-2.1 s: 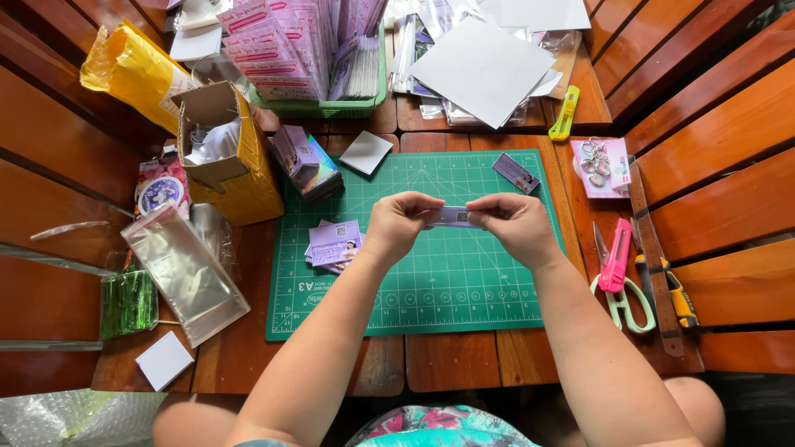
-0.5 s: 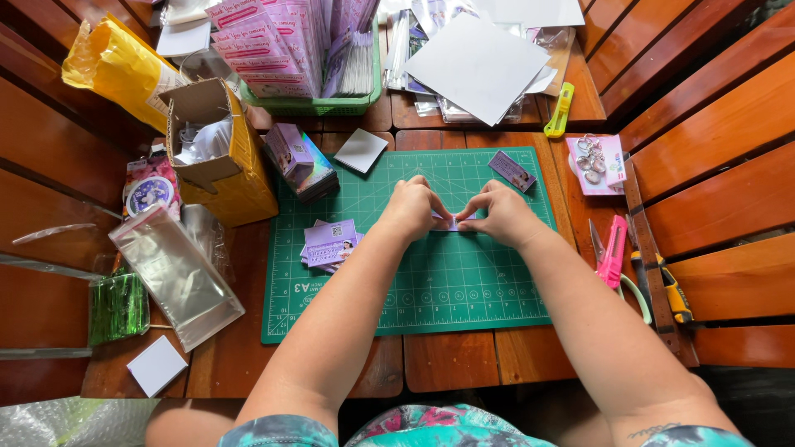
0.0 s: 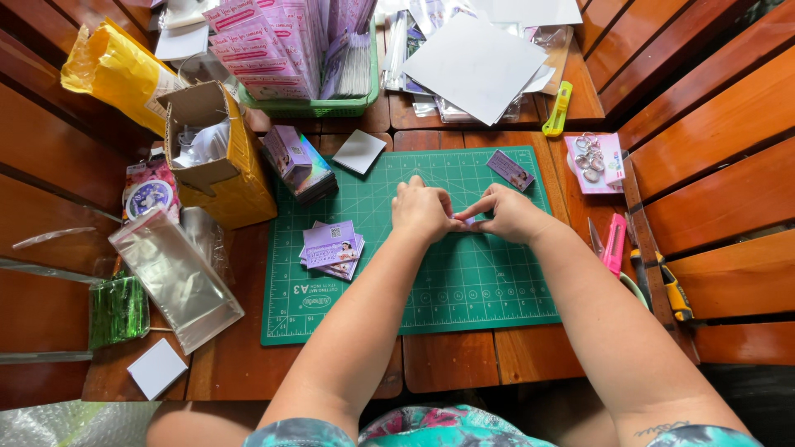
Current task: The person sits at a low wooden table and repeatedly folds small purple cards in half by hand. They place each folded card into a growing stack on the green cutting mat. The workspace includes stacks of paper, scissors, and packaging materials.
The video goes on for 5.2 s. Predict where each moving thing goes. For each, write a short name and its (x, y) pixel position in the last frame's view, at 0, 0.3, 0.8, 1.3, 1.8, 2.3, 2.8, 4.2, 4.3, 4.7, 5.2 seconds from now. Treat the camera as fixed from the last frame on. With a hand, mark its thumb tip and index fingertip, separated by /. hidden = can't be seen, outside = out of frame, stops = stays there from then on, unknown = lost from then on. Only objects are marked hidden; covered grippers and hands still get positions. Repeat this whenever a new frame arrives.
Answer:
small purple card: (456, 226) (454, 222) (448, 221) (458, 217) (509, 161) stops
small purple card: (329, 243) (329, 243) (329, 243) (329, 243) (330, 242) (331, 241) (399, 205) (443, 208) stops
left hand: (465, 225)/(450, 217) (455, 228)/(443, 214) (431, 231)/(434, 210) (444, 214)/(438, 218) (377, 216)/(363, 219) (334, 249)/(302, 227) (386, 199)/(374, 177) (436, 209)/(435, 186) (438, 209)/(436, 193) stops
right hand: (469, 230)/(461, 217) (471, 230)/(461, 217) (471, 230)/(458, 217) (463, 232)/(464, 214) (525, 162)/(525, 157) (519, 169)/(518, 164) (447, 205)/(446, 182) (452, 213)/(456, 190) stops

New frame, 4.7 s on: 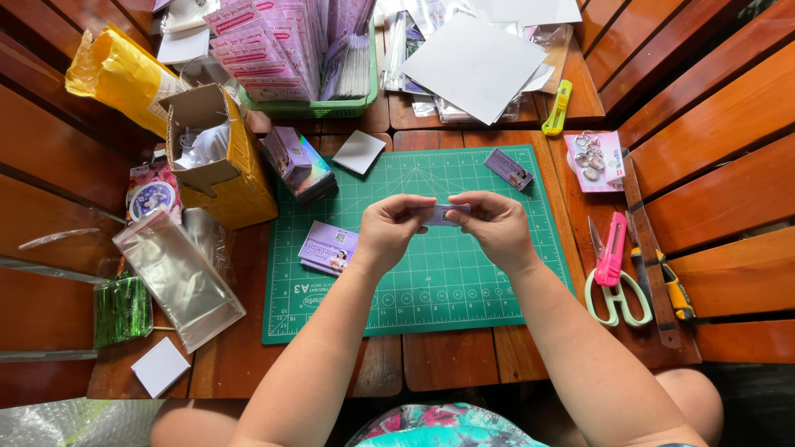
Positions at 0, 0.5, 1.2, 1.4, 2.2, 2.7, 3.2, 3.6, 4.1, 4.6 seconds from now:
small purple card: (441, 215) (444, 214) (445, 214) (445, 218) (443, 225) (444, 226) (445, 224) (455, 225) (442, 224) (447, 227)
left hand: (431, 211)/(434, 199) (432, 209)/(433, 200) (433, 212)/(430, 202) (433, 217)/(435, 204) (435, 223)/(438, 217) (440, 227)/(440, 219) (440, 231)/(437, 220) (455, 233)/(440, 219) (425, 235)/(429, 212) (434, 219)/(428, 221)
right hand: (444, 215)/(450, 199) (450, 214)/(456, 199) (452, 212)/(457, 200) (454, 215)/(457, 204) (457, 221)/(452, 220) (446, 228)/(448, 219) (462, 232)/(452, 218) (461, 232)/(453, 216) (462, 231)/(451, 216) (453, 238)/(451, 218)

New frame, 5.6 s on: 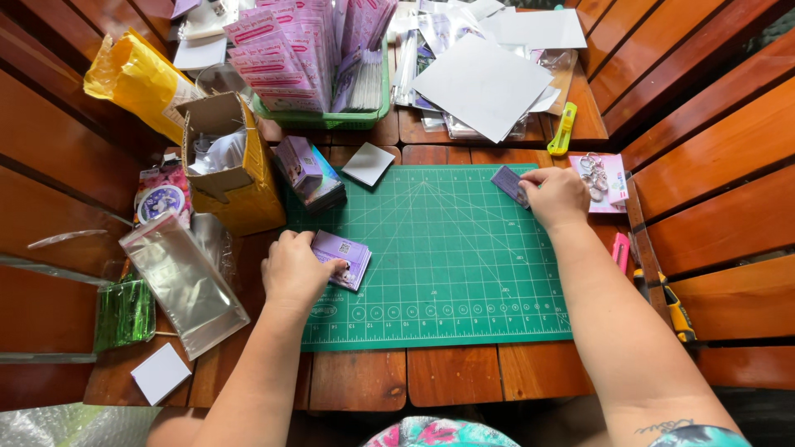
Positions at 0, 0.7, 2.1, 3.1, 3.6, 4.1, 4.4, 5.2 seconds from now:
small purple card: (340, 256) (339, 255) (450, 216) (452, 225) (456, 231) (456, 241) (451, 247) (447, 248)
left hand: (343, 265)/(313, 239) (333, 246)/(318, 238) (451, 223)/(442, 192) (446, 222)/(444, 213) (446, 229)/(444, 219) (443, 243)/(443, 233) (440, 245)/(438, 239) (449, 255)/(446, 242)
right hand: (524, 184)/(522, 180) (501, 194)/(504, 186) (462, 227)/(467, 205) (457, 225)/(460, 212) (468, 228)/(468, 218) (468, 237)/(465, 229) (463, 242)/(460, 235) (455, 251)/(455, 239)

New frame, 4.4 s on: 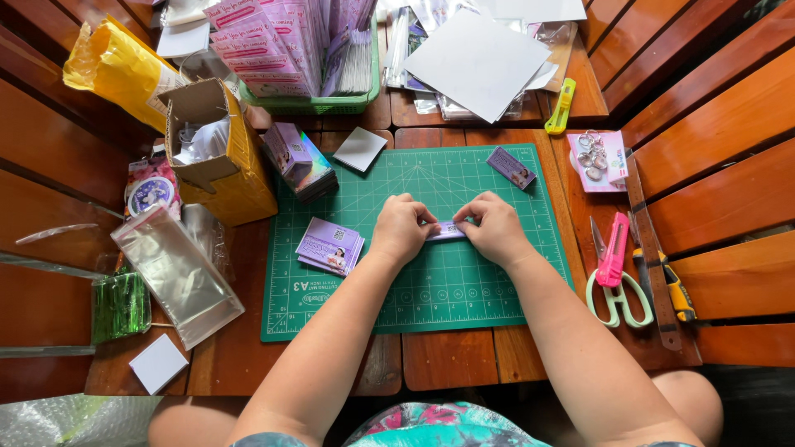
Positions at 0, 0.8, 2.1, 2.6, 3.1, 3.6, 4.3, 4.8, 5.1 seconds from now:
small purple card: (446, 231) (442, 232) (445, 231) (442, 231) (444, 211) (506, 166) stops
small purple card: (328, 242) (328, 242) (328, 242) (328, 242) (328, 242) (333, 244) (341, 226) (391, 212) (394, 214)
left hand: (436, 229)/(434, 224) (445, 239)/(442, 226) (445, 240)/(435, 220) (430, 243)/(425, 221) (426, 198)/(427, 218) (344, 252)/(308, 222) (340, 216)/(333, 209) (387, 202)/(371, 183) (380, 204)/(371, 195)
right hand: (459, 226)/(456, 218) (450, 235)/(451, 223) (465, 239)/(454, 227) (466, 236)/(455, 223) (453, 215)/(453, 213) (525, 167)/(523, 163) (456, 193)/(452, 183) (410, 225)/(415, 191) (410, 224)/(415, 191)

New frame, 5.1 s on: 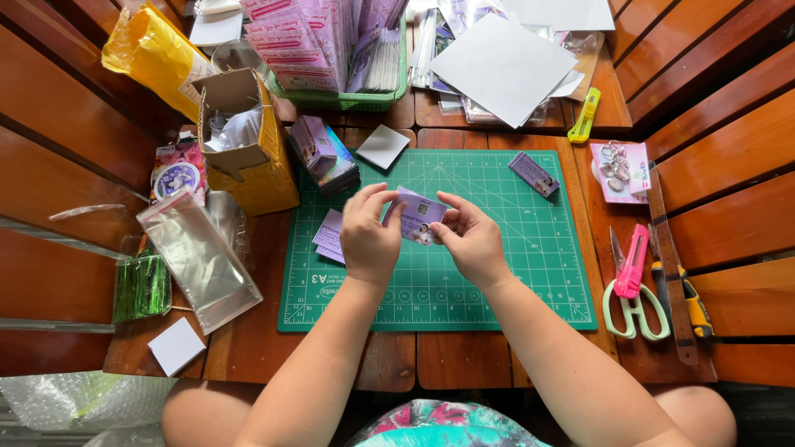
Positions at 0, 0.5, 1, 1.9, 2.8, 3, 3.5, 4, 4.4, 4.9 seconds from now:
small purple card: (419, 215) (424, 208) (460, 210) (459, 216) (477, 219) (482, 220) stops
left hand: (404, 203)/(396, 194) (413, 198)/(405, 194) (457, 233)/(455, 209) (452, 211)/(452, 201) (463, 218)/(462, 204) (471, 220)/(472, 208) (472, 225)/(475, 217) (475, 234)/(473, 221) stops
right hand: (432, 226)/(439, 193) (440, 209)/(440, 201) (467, 233)/(472, 212) (464, 217)/(469, 201) (485, 216)/(491, 204) (492, 221)/(495, 210) (492, 223)/(489, 218) (481, 230)/(484, 218) (480, 231)/(485, 220) (498, 236)/(488, 223)

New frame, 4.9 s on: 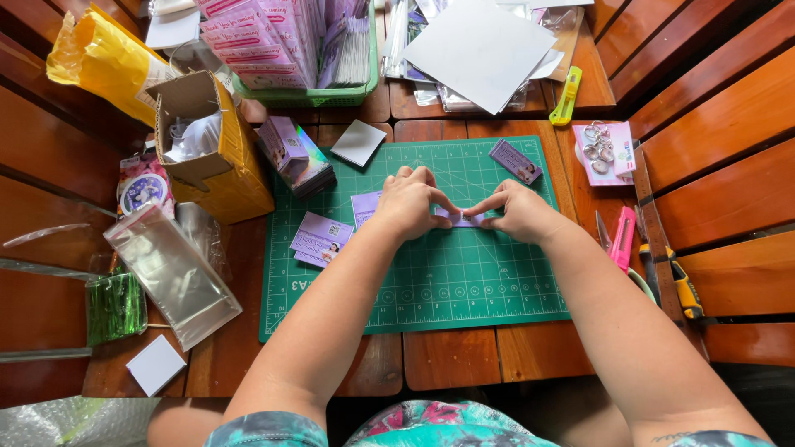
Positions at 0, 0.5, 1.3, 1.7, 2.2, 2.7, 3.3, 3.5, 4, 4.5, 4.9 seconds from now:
small purple card: (461, 217) (462, 218) (477, 203) (516, 152) (510, 158) stops
small purple card: (371, 209) (371, 209) (371, 209) (371, 209) (376, 209) (426, 196) (437, 197) stops
left hand: (452, 226)/(454, 212) (453, 226)/(450, 207) (460, 194)/(444, 209) (395, 221)/(379, 189) (381, 230)/(362, 196) (425, 199)/(416, 196) (446, 213)/(443, 196) (446, 199)/(440, 203) (443, 196)/(436, 184) (439, 192)/(434, 182) (438, 191)/(433, 183)
right hand: (481, 227)/(470, 213) (480, 224)/(467, 211) (483, 216)/(482, 205) (535, 155)/(542, 148) (517, 161)/(529, 146) (440, 202)/(437, 195) (451, 214)/(451, 195) (460, 204)/(460, 196) (448, 201)/(453, 183) stops

